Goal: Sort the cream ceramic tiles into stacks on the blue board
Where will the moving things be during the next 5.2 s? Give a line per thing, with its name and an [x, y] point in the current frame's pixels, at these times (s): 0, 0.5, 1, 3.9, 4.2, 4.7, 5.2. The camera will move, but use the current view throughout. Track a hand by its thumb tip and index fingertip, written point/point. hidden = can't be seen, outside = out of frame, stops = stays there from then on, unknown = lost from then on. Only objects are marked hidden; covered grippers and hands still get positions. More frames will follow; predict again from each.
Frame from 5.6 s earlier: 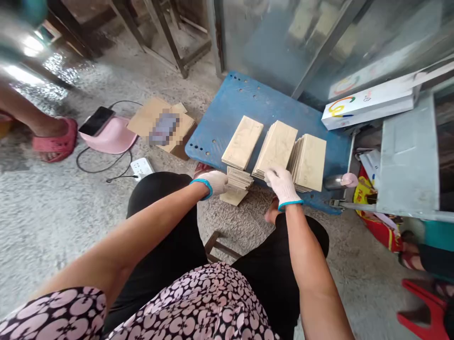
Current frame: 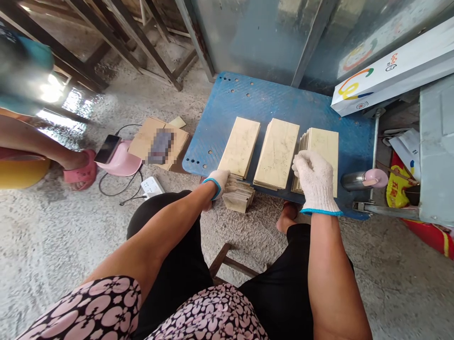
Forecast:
cream ceramic tile: hidden hidden hidden [235, 207] [234, 215] [244, 215] [230, 186]
right hand: [296, 158]/[295, 156] [290, 159]/[288, 157] [286, 157]/[285, 155] [286, 160]/[285, 160] [288, 160]/[286, 159] [288, 164]/[286, 162] [258, 176]/[261, 171]

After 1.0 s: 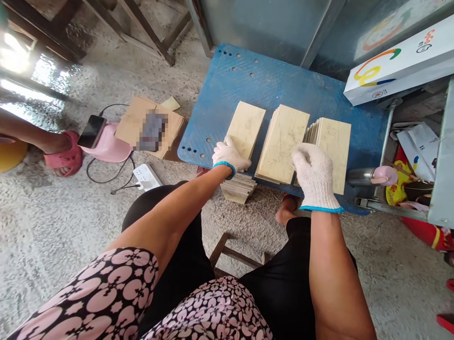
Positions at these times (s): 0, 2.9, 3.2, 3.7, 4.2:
cream ceramic tile: hidden [235, 200] [234, 208] [245, 209] [234, 181]
left hand: [248, 165]/[228, 138] [221, 195]/[221, 186] [231, 209]/[226, 199] [239, 212]/[241, 213] [209, 147]/[206, 154]
right hand: [295, 151]/[293, 149] [296, 155]/[293, 153] [298, 155]/[295, 153] [297, 159]/[295, 156] [264, 172]/[266, 165]

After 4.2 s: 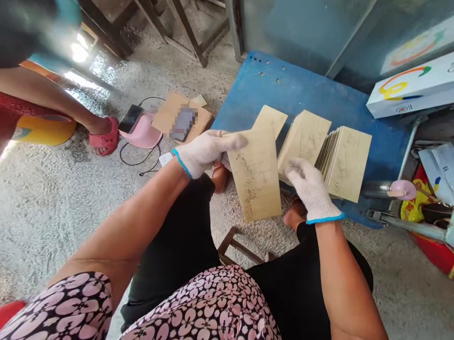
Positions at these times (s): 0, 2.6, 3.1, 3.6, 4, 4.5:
cream ceramic tile: [255, 174] [275, 138] [271, 134] [265, 129] stops
left hand: [238, 141]/[233, 147] [221, 159]/[225, 159] unknown
right hand: [284, 168]/[285, 164] [254, 136]/[282, 134] unknown

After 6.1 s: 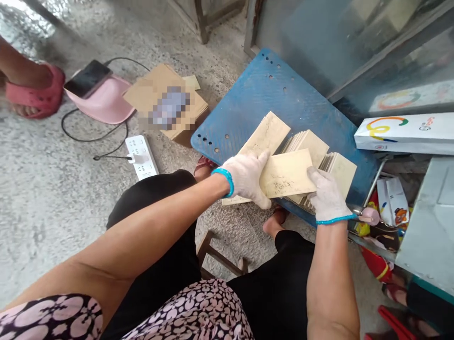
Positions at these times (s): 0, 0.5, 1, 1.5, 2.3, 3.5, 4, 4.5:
cream ceramic tile: [271, 178] [271, 170] [245, 150] [255, 142] hidden [258, 145] stops
left hand: [263, 201]/[267, 151] [272, 192]/[260, 160] [255, 166]/[241, 148] [265, 156]/[250, 130] unknown
right hand: [307, 168]/[301, 171] [336, 162]/[320, 168] [352, 172]/[338, 176] [347, 174]/[332, 176] [340, 172]/[330, 174] [335, 173]/[325, 172] [334, 175]/[325, 174] [318, 179]/[312, 176]

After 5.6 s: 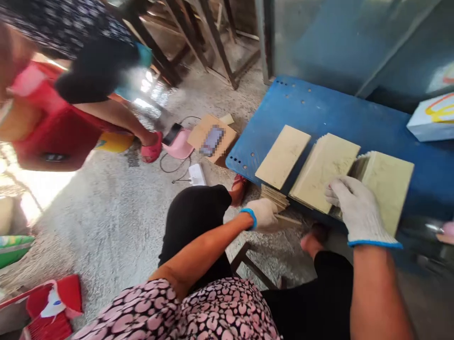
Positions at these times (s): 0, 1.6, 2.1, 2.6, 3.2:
cream ceramic tile: [284, 217] [286, 165] [283, 164] [281, 163] [285, 154]
left hand: [273, 224]/[271, 223] [301, 193]/[283, 172] unknown

